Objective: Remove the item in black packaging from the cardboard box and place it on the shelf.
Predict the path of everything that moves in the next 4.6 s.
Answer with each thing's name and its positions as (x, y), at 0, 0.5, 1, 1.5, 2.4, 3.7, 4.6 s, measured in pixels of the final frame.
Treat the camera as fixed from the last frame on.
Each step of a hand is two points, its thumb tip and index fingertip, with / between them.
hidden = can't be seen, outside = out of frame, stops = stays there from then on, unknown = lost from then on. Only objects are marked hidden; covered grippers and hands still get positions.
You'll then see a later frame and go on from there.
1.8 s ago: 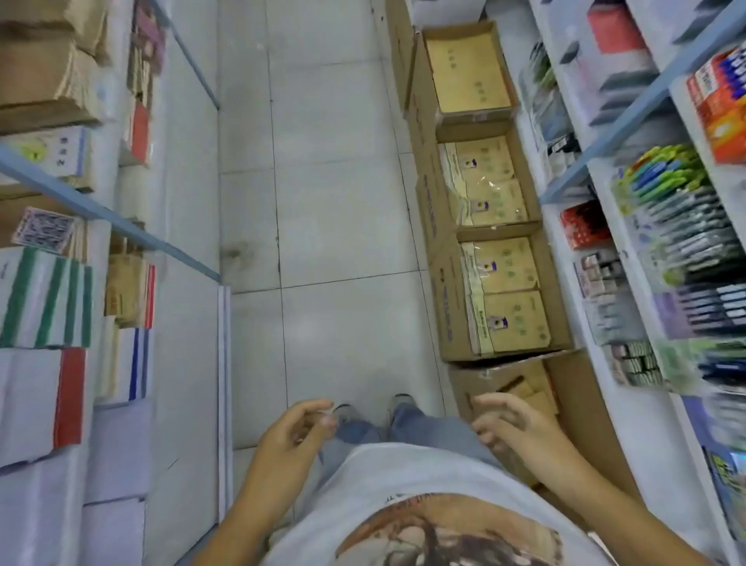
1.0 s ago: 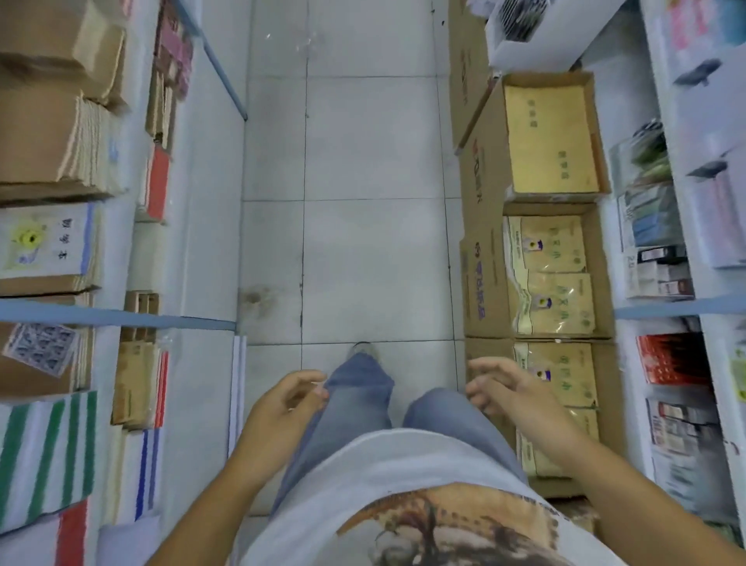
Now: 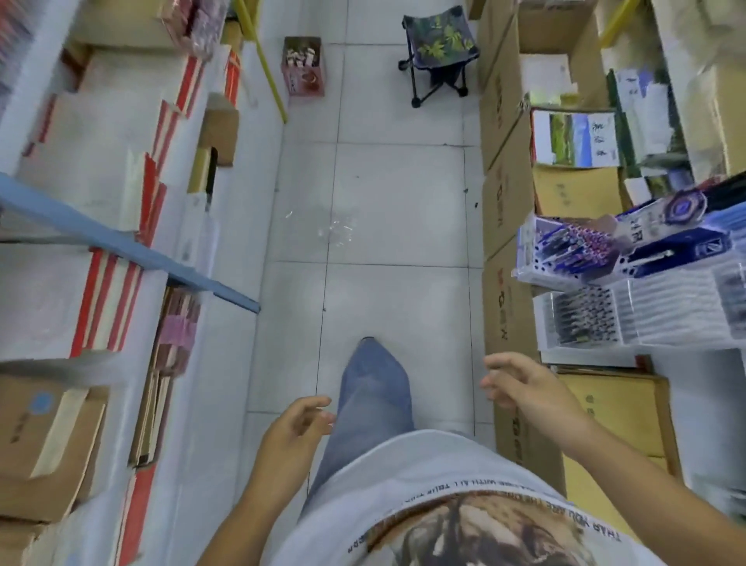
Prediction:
left hand: (322, 412)/(330, 402) (357, 113)/(364, 107) (339, 7)/outside outside outside (308, 63)/(302, 67) (311, 65)/(303, 62)
right hand: (491, 369)/(478, 359) (505, 150)/(494, 144) outside outside outside (309, 53)/(295, 50) (307, 65)/(287, 59)

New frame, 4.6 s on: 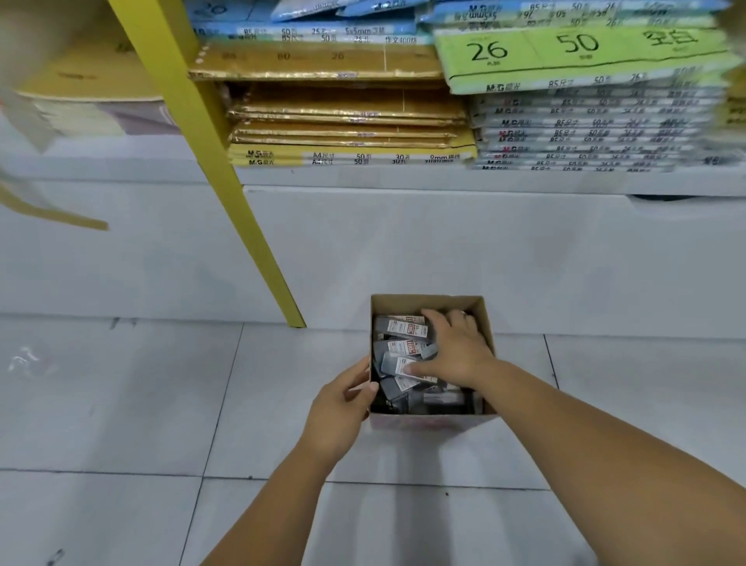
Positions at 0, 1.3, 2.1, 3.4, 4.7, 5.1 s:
black pencil lead case: hidden hidden (413, 317) outside hidden hidden
left hand: (371, 382)/(381, 354) (399, 318)/(388, 283) (412, 341)/(398, 339) outside outside outside
right hand: (403, 368)/(423, 310) (429, 328)/(420, 305) (422, 338)/(410, 288) outside outside unknown

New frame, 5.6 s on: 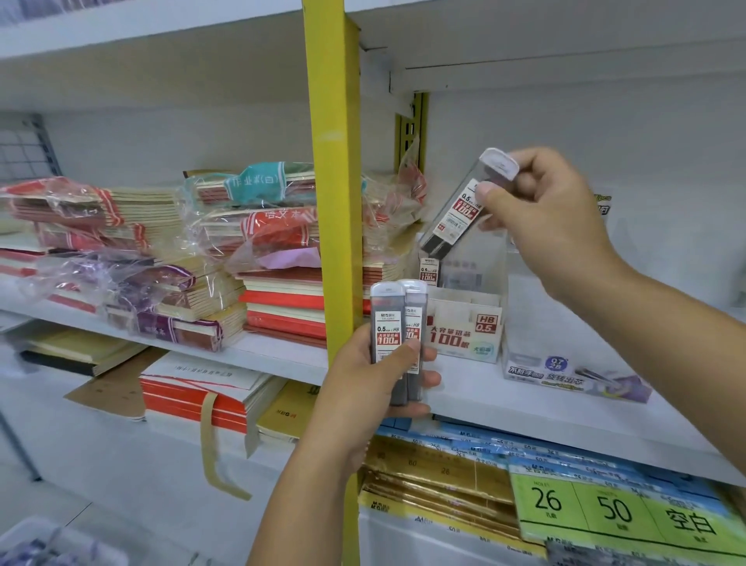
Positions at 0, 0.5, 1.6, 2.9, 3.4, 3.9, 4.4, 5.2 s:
black pencil lead case: (467, 205) (434, 259) (420, 248) hidden hidden hidden hidden hidden
black pencil lead case: (388, 338) (383, 338) (426, 292) (408, 260) (408, 260) (408, 260) hidden hidden
black pencil lead case: (414, 336) (410, 336) (387, 336) (406, 322) (465, 236) (435, 255) (427, 268) hidden
left hand: (412, 336)/(416, 320) (410, 335)/(412, 317) (411, 333)/(416, 317) (409, 326)/(418, 313) (429, 319)/(419, 289) (467, 340)/(445, 283) (469, 345)/(448, 288) outside
right hand: (479, 187)/(490, 173) (432, 249)/(437, 223) (438, 246)/(433, 232) (427, 249)/(406, 247) (482, 209)/(480, 182) (441, 240)/(443, 215) (442, 247)/(430, 229) outside

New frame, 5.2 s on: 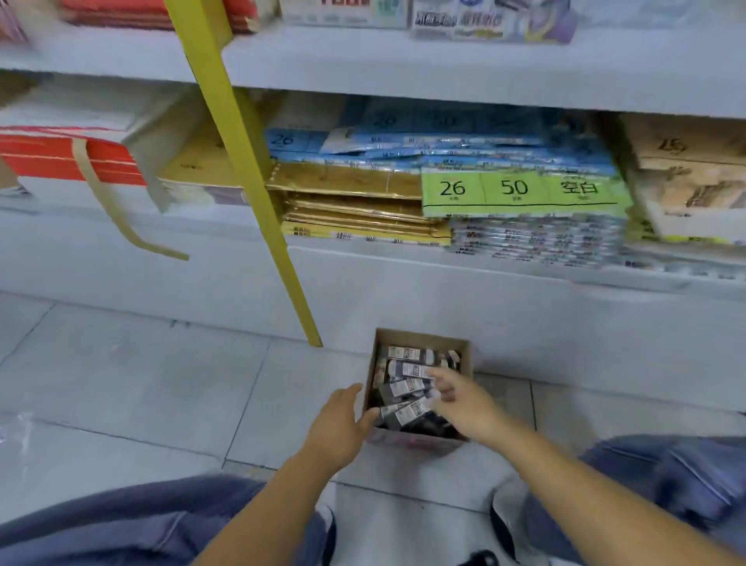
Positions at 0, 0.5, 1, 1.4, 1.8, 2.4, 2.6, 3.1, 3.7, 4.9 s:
black pencil lead case: hidden hidden (407, 388) (403, 398) (402, 405) (417, 358) (410, 338) (391, 255) outside outside
black pencil lead case: hidden hidden hidden hidden hidden hidden hidden (342, 222) outside outside
black pencil lead case: hidden hidden hidden hidden hidden (412, 325) (410, 295) (374, 172) outside outside
black pencil lead case: hidden hidden hidden hidden hidden hidden hidden (332, 233) outside outside
left hand: (375, 406)/(358, 381) (367, 407)/(368, 389) (367, 407)/(369, 390) (368, 407)/(368, 390) (369, 405)/(368, 388) (392, 385)/(377, 358) (409, 356)/(412, 334) (358, 240)/(376, 218) outside outside
right hand: (426, 403)/(421, 375) (404, 389)/(414, 349) (397, 400)/(407, 369) (394, 399)/(405, 375) (392, 407)/(397, 387) (402, 353)/(401, 337) (395, 324)/(392, 313) (367, 224)/(353, 210) outside outside

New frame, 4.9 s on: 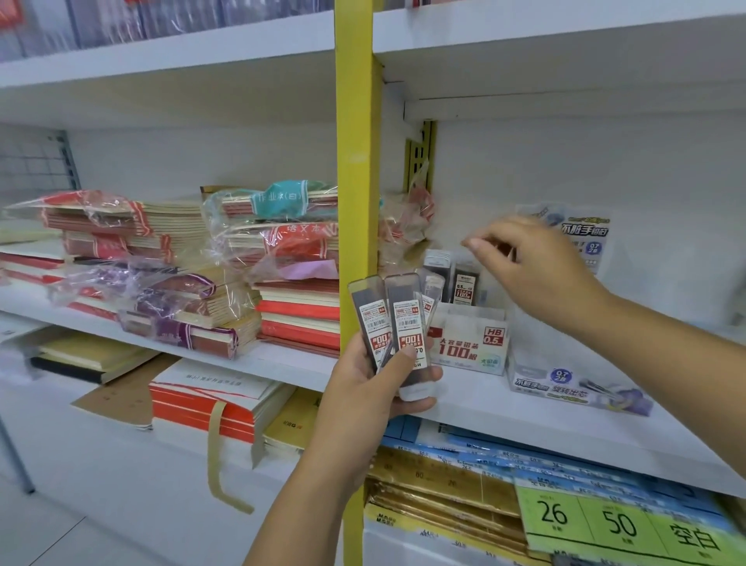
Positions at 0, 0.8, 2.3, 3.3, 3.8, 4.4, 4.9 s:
black pencil lead case: (408, 329) (457, 347) (465, 264) (463, 281) (463, 281) hidden hidden
black pencil lead case: (429, 302) (430, 353) (393, 313) (444, 335) (489, 274) (465, 285) (463, 286)
black pencil lead case: (375, 327) (386, 345) (337, 324) (365, 335) (387, 345) (395, 336) (395, 334)
left hand: (412, 343)/(411, 317) (413, 355)/(420, 341) (368, 334)/(366, 314) (410, 352)/(401, 327) (395, 346)/(406, 328) (396, 344)/(410, 332) (395, 345)/(404, 329)
right hand: (469, 243)/(458, 245) (456, 341)/(455, 313) (466, 249)/(466, 218) (440, 329)/(444, 315) (484, 275)/(482, 198) (464, 262)/(461, 245) (467, 262)/(465, 239)

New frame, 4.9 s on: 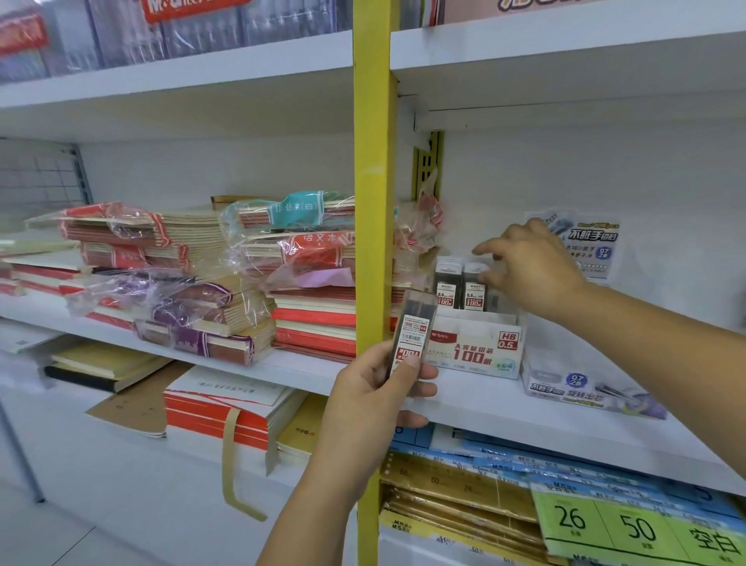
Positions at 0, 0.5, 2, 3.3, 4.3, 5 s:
black pencil lead case: (411, 340) (466, 342) (482, 296) hidden hidden hidden
left hand: (412, 350)/(421, 334) (435, 349)/(432, 325) (488, 400)/(485, 350) outside stops
right hand: (478, 268)/(475, 245) (494, 339)/(501, 323) (526, 289)/(514, 262) outside outside outside

